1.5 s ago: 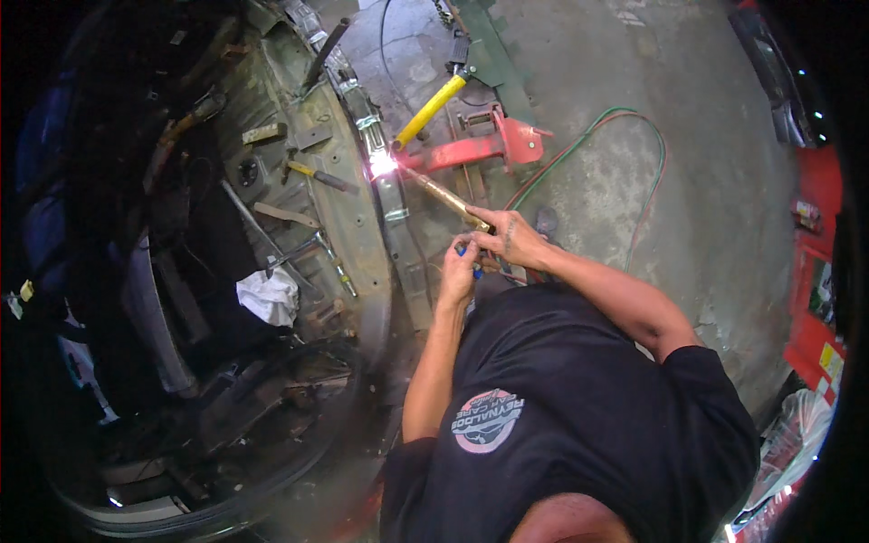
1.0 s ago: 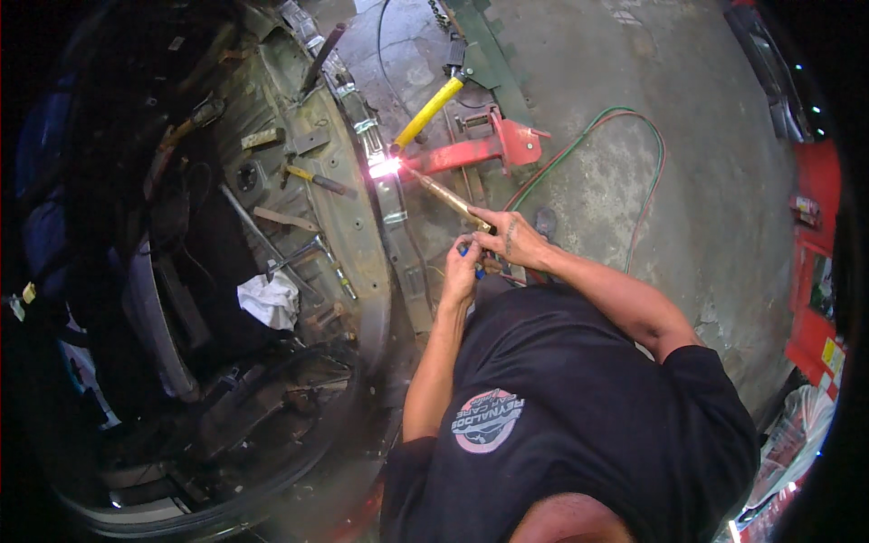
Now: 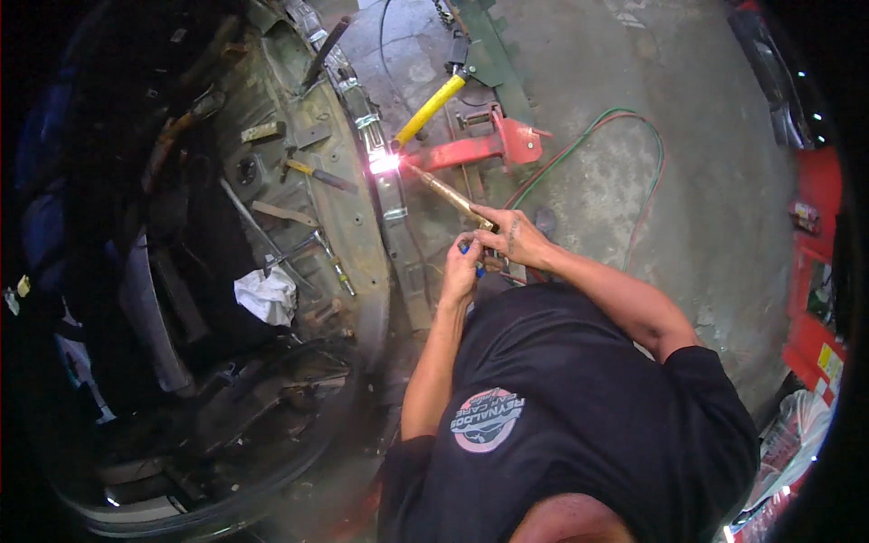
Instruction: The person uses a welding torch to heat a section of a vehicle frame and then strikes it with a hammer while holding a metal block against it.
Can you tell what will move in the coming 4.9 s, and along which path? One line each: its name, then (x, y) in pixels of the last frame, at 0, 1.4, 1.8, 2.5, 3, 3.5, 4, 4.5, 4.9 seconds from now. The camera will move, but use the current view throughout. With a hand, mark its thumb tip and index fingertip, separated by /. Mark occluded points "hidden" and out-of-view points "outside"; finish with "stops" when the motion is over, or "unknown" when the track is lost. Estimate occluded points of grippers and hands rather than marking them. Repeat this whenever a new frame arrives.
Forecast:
brass welding torch: (452, 195) (435, 199) (450, 196) (434, 198) (459, 186) (321, 201) (290, 207) (297, 185) (297, 185)
large ball-peen hammer: (323, 56) (323, 56) (323, 56) (323, 56) (323, 56) (323, 56) (323, 56) (319, 62) (388, 90)
rectangular block: (261, 132) (261, 132) (261, 132) (261, 132) (261, 132) (261, 132) (261, 132) (263, 125) (284, 134)
blue lighter: (471, 259) (458, 261) (471, 259) (458, 259) (483, 248) (406, 245) (339, 243) (286, 243) (286, 243)
left hand: (478, 239)/(484, 238) (465, 240)/(472, 237) (477, 239)/(482, 237) (465, 238)/(471, 236) (487, 229)/(493, 227) (353, 228)/(353, 228) (267, 195)/(257, 188) (258, 137)/(251, 128) (278, 133)/(270, 131)
right hand: (480, 235)/(475, 205) (464, 238)/(458, 208) (480, 236)/(475, 205) (463, 237)/(458, 207) (491, 229)/(484, 197) (352, 228)/(343, 211) (313, 217)/(297, 204) (343, 63)/(342, 58) (419, 117)/(416, 110)

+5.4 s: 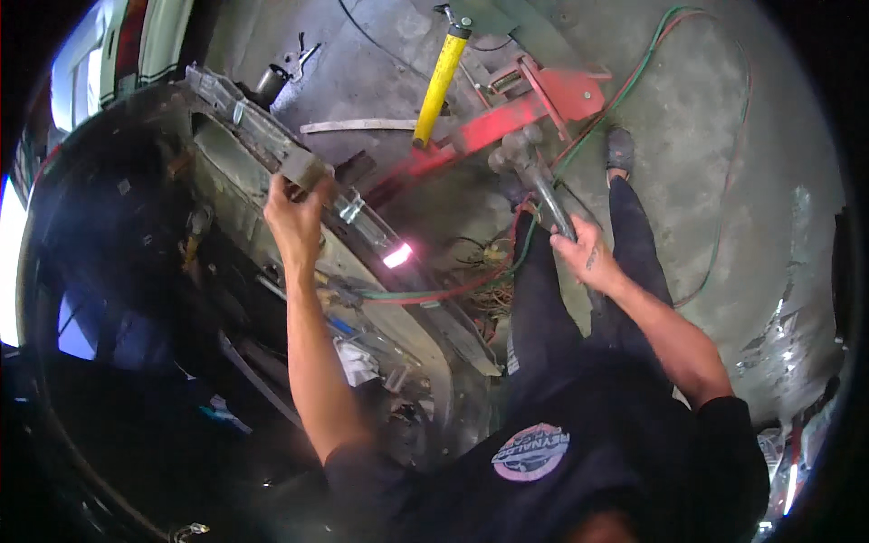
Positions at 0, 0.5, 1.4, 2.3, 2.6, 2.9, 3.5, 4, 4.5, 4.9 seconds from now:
large ball-peen hammer: (550, 201) (465, 188) (504, 191) (494, 179) (458, 188) (608, 117) (528, 172) (479, 193) (457, 207) (480, 181)
rectangular block: (301, 174) (350, 175) (351, 183) (371, 165) (366, 169) (373, 171) (369, 156) (383, 187) (372, 189) (376, 186)
left hand: (325, 179)/(308, 166) (365, 186)/(353, 164) (362, 189)/(349, 166) (368, 183)/(360, 162) (368, 187)/(359, 162) (369, 189)/(359, 166) (372, 176)/(365, 154) (375, 190)/(386, 167) (373, 212)/(366, 188) (373, 210)/(367, 188)
right hand: (554, 238)/(556, 234) (469, 226)/(483, 234) (497, 218)/(502, 234) (493, 215)/(497, 228) (457, 220)/(464, 229) (589, 139)/(581, 164) (521, 204)/(519, 214) (480, 220)/(487, 237) (459, 233)/(460, 249) (471, 216)/(469, 229)

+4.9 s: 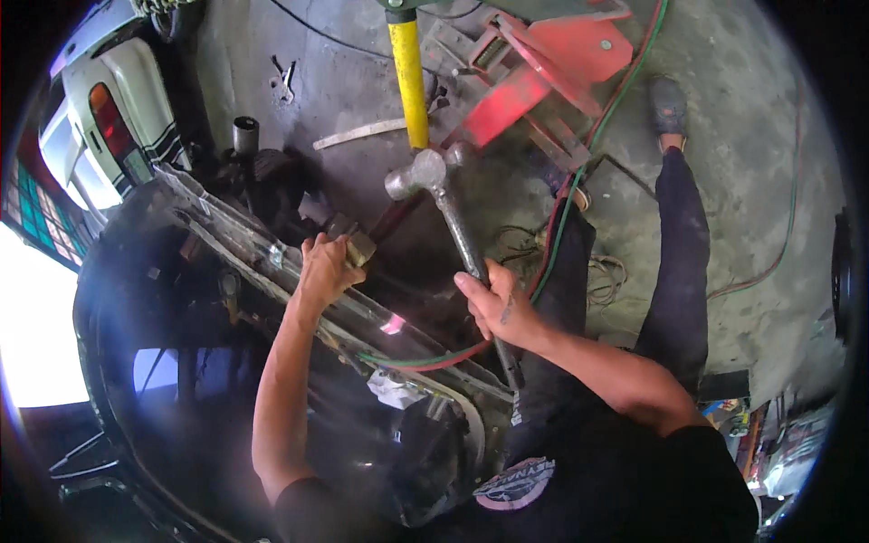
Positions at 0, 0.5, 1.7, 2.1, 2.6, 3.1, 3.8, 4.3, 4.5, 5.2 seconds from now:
large ball-peen hammer: (460, 233) (615, 143) (500, 283) (665, 221) (571, 260) (524, 323) (628, 313) (594, 281) (578, 299) (517, 335)
rectangular block: (357, 248) (356, 250) (417, 289) (420, 291) (437, 264) (420, 309) (423, 306) (378, 280) (382, 287) (423, 308)
left hand: (362, 273)/(352, 249) (364, 270)/(351, 245) (426, 311)/(406, 289) (428, 315)/(411, 290) (444, 297)/(423, 264) (430, 332)/(411, 293) (429, 327)/(417, 291) (400, 305)/(373, 265) (399, 312)/(372, 273) (427, 329)/(416, 297)
right hand: (456, 283)/(462, 292) (572, 181)/(558, 219) (501, 322)/(505, 324) (613, 253)/(599, 277) (558, 300)/(561, 304) (524, 362)/(530, 361) (576, 344)/(574, 347) (579, 325)/(584, 328) (567, 339)/(577, 343) (523, 375)/(528, 366)

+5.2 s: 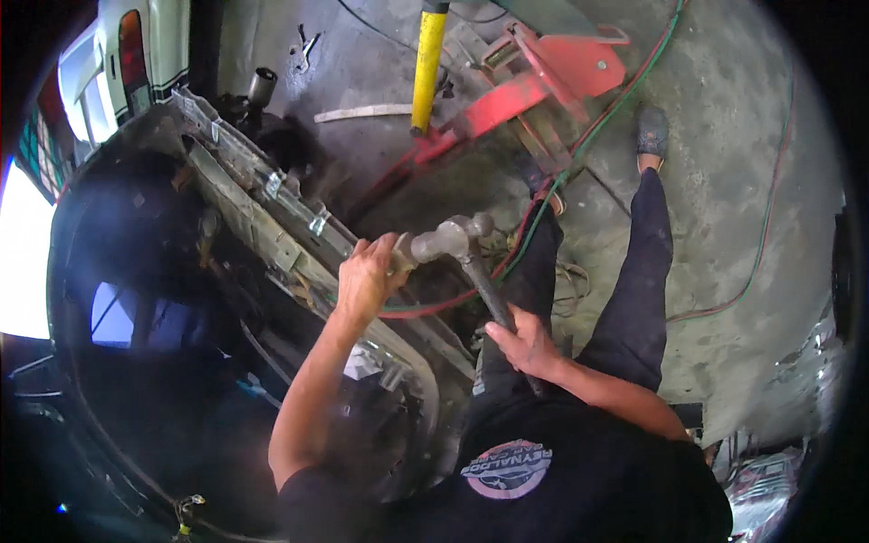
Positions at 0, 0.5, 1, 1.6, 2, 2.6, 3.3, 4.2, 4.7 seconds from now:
large ball-peen hammer: (487, 291) (493, 293) (543, 257) (458, 300) (438, 320) (456, 291) (532, 241) (416, 189) (338, 165)
rectangular block: (402, 254) (411, 255) (513, 321) (444, 307) (349, 308) (379, 295) (375, 193) (339, 135) (313, 148)
left hand: (402, 276)/(398, 241) (403, 281)/(400, 240) (475, 347)/(475, 310) (408, 340)/(383, 315) (333, 337)/(322, 327) (355, 319)/(334, 306) (362, 231)/(341, 204) (317, 167)/(302, 155) (310, 162)/(292, 151)
right hand: (490, 327)/(494, 324) (494, 314)/(500, 316) (536, 291)/(551, 304) (467, 328)/(489, 331) (448, 342)/(470, 340) (469, 320)/(491, 316) (536, 273)/(556, 284) (421, 223)/(445, 239) (342, 197)/(361, 197)

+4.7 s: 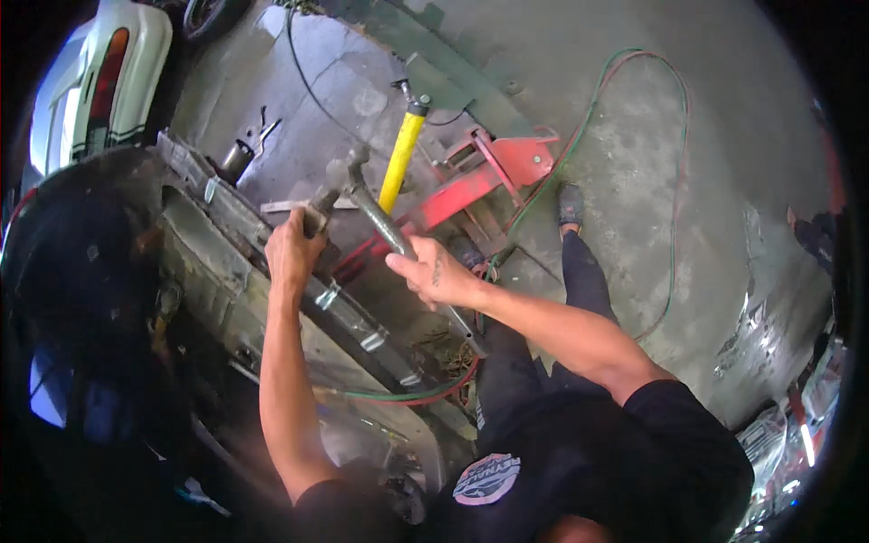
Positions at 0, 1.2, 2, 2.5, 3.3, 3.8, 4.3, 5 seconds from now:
brass welding torch: (255, 364) (255, 364) (255, 364) (255, 364) (272, 425) (318, 470) (473, 416) (457, 414)
large ball-peen hammer: (387, 229) (460, 217) (355, 363) (246, 332) (252, 329) stops
rectangular block: (312, 221) (310, 213) (356, 429) (356, 424) (368, 437) stops
blue lighter: (321, 407) (321, 407) (321, 407) (321, 407) (325, 395) (352, 409) (547, 417) (512, 401)
left hand: (325, 230)/(306, 218) (319, 234)/(300, 208) (346, 415)/(342, 418) (367, 414)/(349, 417) (332, 394)/(316, 392) (346, 407)/(337, 398) (544, 417)/(535, 404) (512, 392)/(522, 384)
right hand: (391, 258)/(398, 261) (461, 247)/(475, 258) (408, 366)/(404, 344) (268, 310)/(260, 306) (350, 387)/(324, 373) (421, 426)/(388, 410) (576, 416)/(532, 360) (525, 412)/(486, 373)

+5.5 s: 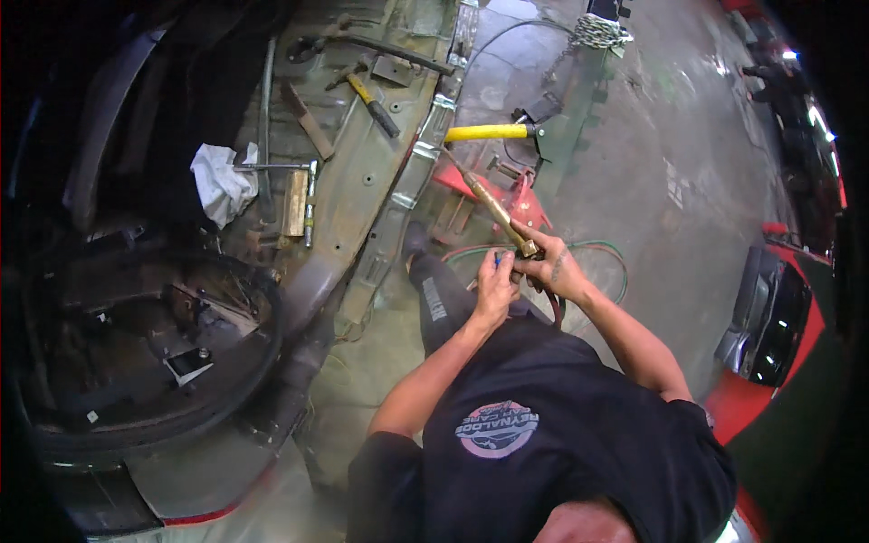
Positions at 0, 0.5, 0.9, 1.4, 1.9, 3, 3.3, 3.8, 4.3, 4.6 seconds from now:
brass welding torch: (494, 210) (542, 236) (572, 261) (596, 276) (596, 286) (521, 350) (525, 361) (550, 369) (567, 356) (540, 343)
blue lighter: (498, 262) (452, 210) (465, 197) (497, 210) (497, 223) (453, 253) (459, 253) (474, 265) (477, 312) (435, 342)
left hand: (508, 251)/(513, 254) (445, 194)/(448, 191) (437, 179)/(469, 191) (481, 189)/(501, 200) (480, 200)/(501, 213) (441, 225)/(466, 246) (448, 227)/(471, 248) (461, 242)/(482, 256) (488, 300)/(491, 305) (447, 340)/(441, 343)
right hand: (517, 265)/(513, 223) (582, 302)/(570, 251) (601, 327)/(595, 276) (614, 337)/(609, 289) (613, 342)/(607, 295) (524, 415)/(539, 369) (527, 421)/(541, 374) (550, 418)/(559, 374) (546, 391)/(562, 354) (516, 375)/(541, 340)

